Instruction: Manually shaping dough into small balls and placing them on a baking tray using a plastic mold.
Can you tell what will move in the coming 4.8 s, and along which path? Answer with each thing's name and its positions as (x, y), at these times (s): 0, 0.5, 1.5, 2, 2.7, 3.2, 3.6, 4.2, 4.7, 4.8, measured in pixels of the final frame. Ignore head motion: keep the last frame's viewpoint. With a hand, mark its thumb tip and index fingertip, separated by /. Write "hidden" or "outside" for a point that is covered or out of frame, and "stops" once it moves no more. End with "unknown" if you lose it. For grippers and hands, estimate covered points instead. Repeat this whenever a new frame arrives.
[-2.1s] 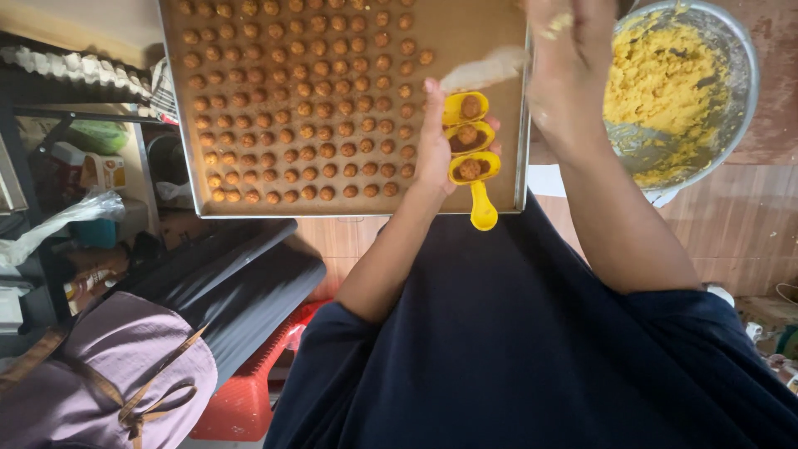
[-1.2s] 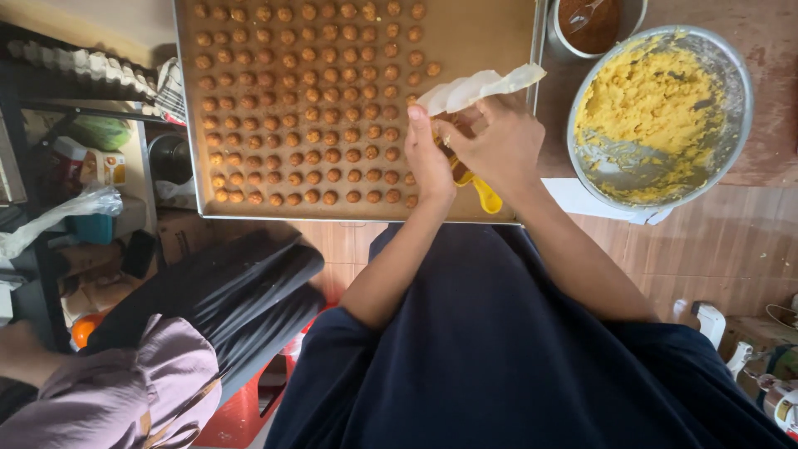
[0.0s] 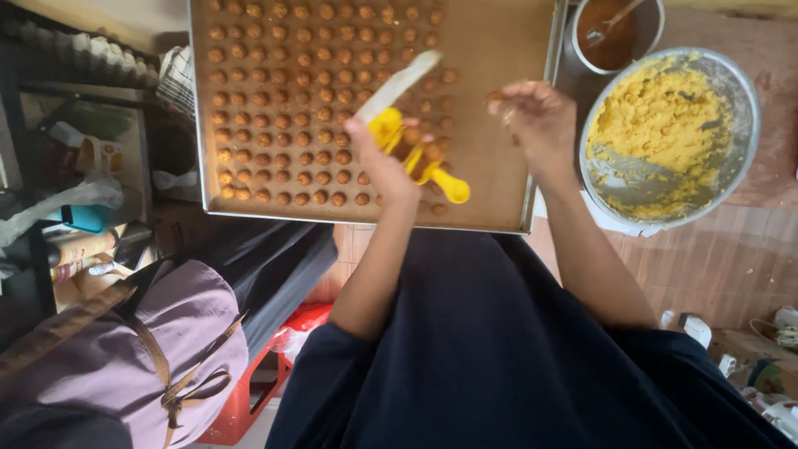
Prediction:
yellow plastic mold with clear lid: (409, 150) (307, 172) (277, 146) (278, 149) (288, 137) (287, 134) (270, 133) (254, 142) (258, 143) (264, 147)
brown coated dough ball: (496, 96) (450, 56) (441, 63) (446, 55) (431, 56) stops
brown coated dough ball: (434, 152) (339, 174) (315, 153) (316, 154) (326, 141) (324, 135) (415, 41) (428, 26) stops
brown coated dough ball: (411, 135) (310, 162) (282, 135) (282, 137) (290, 123) (288, 120) (272, 119) (256, 131) (260, 130) (269, 132)
left hand: (347, 128)/(394, 120) (241, 170)/(286, 145) (210, 138)/(259, 114) (210, 141)/(258, 118) (225, 127)/(271, 105) (226, 124)/(268, 101) (205, 126)/(249, 98) (191, 139)/(233, 114) (195, 139)/(236, 113) (201, 141)/(238, 113)
right hand: (495, 110)/(505, 100) (432, 58)/(437, 44) (420, 62)/(426, 49) (425, 51)/(432, 40) (304, 149)/(311, 119) (309, 138)/(312, 121) (395, 43)/(399, 27) (419, 29)/(423, 14) (403, 11)/outside (368, 24)/(358, 3)

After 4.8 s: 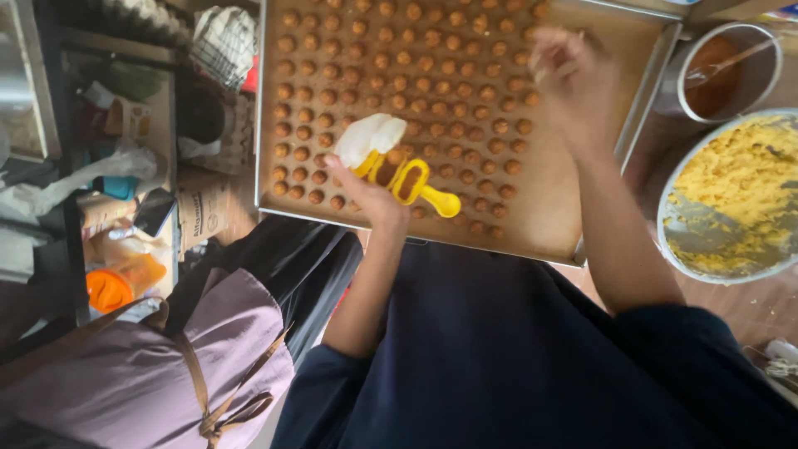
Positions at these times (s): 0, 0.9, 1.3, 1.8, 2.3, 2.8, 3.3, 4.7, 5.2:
yellow plastic mold with clear lid: (388, 171) (389, 161) (386, 168) (370, 169) (372, 168) (371, 173) (378, 166) (390, 181) (407, 180)
brown coated dough ball: (395, 156) (399, 154) (480, 86) (555, 24) (554, 16) stops
left hand: (328, 160)/(362, 131) (340, 156)/(372, 124) (327, 160)/(358, 134) (308, 162)/(345, 131) (311, 159)/(350, 132) (310, 165)/(350, 136) (313, 151)/(357, 125) (334, 167)/(373, 150) (350, 158)/(390, 141)
right hand: (540, 60)/(538, 38) (403, 164)/(416, 141) (498, 92)/(503, 75) (553, 22)/(566, 20) (574, 15)/(576, 14) (556, 11)/(567, 9) (600, 45)/(598, 36) (562, 158)/(566, 146) (544, 179)/(553, 164)

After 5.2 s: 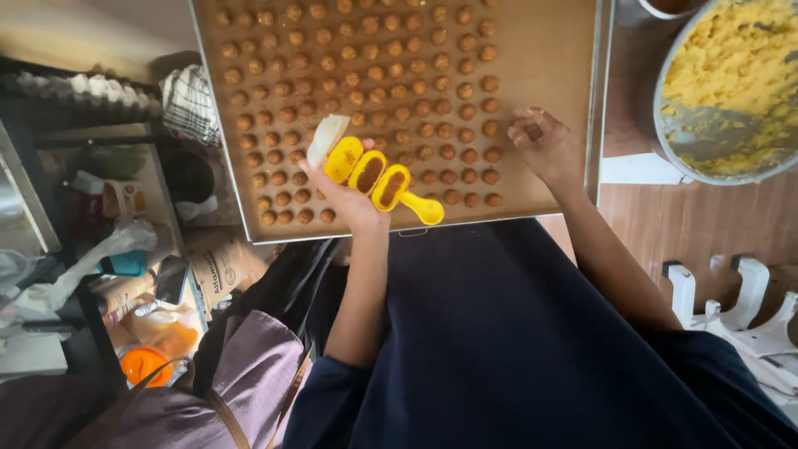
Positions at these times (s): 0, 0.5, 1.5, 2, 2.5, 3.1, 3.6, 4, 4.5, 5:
yellow plastic mold with clear lid: (368, 173) (363, 177) (359, 176) (356, 179) (353, 180) (341, 182) (332, 187) (326, 187) (321, 191) (311, 195)
brown coated dough ball: (487, 27) (487, 27) (487, 27) (487, 27) (487, 27) (487, 27) (474, 26) (470, 39) (478, 41) (478, 41)
brown coated dough ball: (487, 52) (487, 52) (487, 52) (487, 52) (487, 52) (480, 62) stops
left hand: (302, 168)/(339, 139) (295, 172)/(333, 143) (293, 172)/(327, 141) (291, 174)/(326, 142) (285, 174)/(326, 144) (274, 178)/(312, 149) (265, 183)/(303, 152) (259, 183)/(298, 153) (257, 194)/(291, 161) (245, 202)/(280, 167)
right hand: (513, 132)/(518, 114) (483, 137)/(496, 116) (478, 117)/(493, 104) (474, 91)/(485, 73) (480, 80)/(494, 57) (470, 76)/(482, 57) (464, 39)/(478, 9) (463, 53)/(473, 30) outside outside

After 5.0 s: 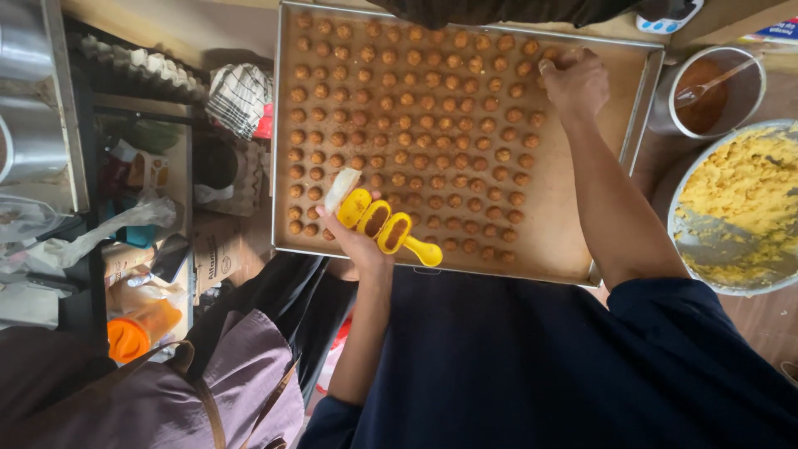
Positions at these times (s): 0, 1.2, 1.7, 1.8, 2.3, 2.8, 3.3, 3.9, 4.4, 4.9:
yellow plastic mold with clear lid: (374, 220) (381, 217) (413, 206) (427, 204) (491, 217) (544, 246) (585, 269) (606, 265) (590, 264) (582, 263)
brown coated dough ball: hidden (550, 70) (535, 72) (533, 72) (519, 75) stops
small piece of yellow dough: hidden hidden hidden hidden hidden hidden (720, 201) (710, 200) (697, 197) (686, 194)
left hand: (317, 212)/(354, 188) (323, 208)/(358, 181) (360, 189)/(397, 172) (377, 186)/(412, 172) (449, 191)/(478, 180) (496, 226)/(529, 209) (537, 257)/(566, 235) (557, 249)/(593, 230) (541, 245)/(576, 236) (534, 247)/(566, 235)
right hand: (543, 63)/(561, 66) (552, 80)/(569, 68) (603, 139)/(602, 132) (634, 146)/(634, 137) (750, 217)/(760, 209) (695, 202)/(708, 175) (713, 208)/(719, 195) (705, 208)/(713, 191) (663, 207)/(670, 191) (676, 191)/(679, 186)

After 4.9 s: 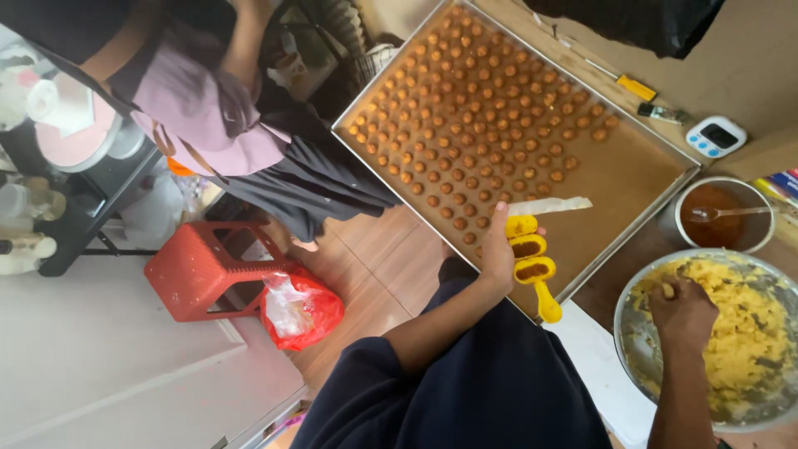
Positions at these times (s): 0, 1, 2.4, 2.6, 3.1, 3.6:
yellow plastic mold with clear lid: (527, 247) (544, 249) (534, 251) (548, 242) (561, 251) (571, 249)
small piece of yellow dough: (667, 291) (712, 319) hidden hidden hidden hidden
left hand: (498, 205)/(530, 219) (518, 205)/(544, 220) (508, 208)/(536, 223) (525, 196)/(550, 214) (544, 203)/(566, 223) (544, 199)/(575, 225)
right hand: (659, 282)/(666, 281) (735, 304)/(713, 304) (731, 311)/(701, 306) (747, 344)/(719, 327) (715, 290)/(684, 288) (726, 338)/(724, 321)

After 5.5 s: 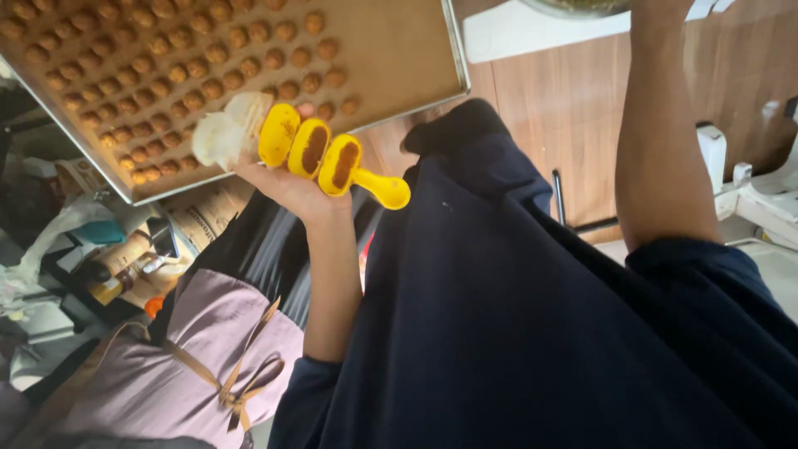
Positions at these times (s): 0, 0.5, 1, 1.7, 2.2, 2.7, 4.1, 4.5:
yellow plastic mold with clear lid: (309, 148) (315, 146) (328, 161) (319, 159) (253, 97) (228, 58) (229, 27) outside
left hand: (235, 148)/(266, 111) (243, 145)/(269, 106) (245, 168)/(284, 126) (237, 150)/(254, 116) (138, 59)/(206, 19) (109, 24)/outside (120, 1)/outside outside

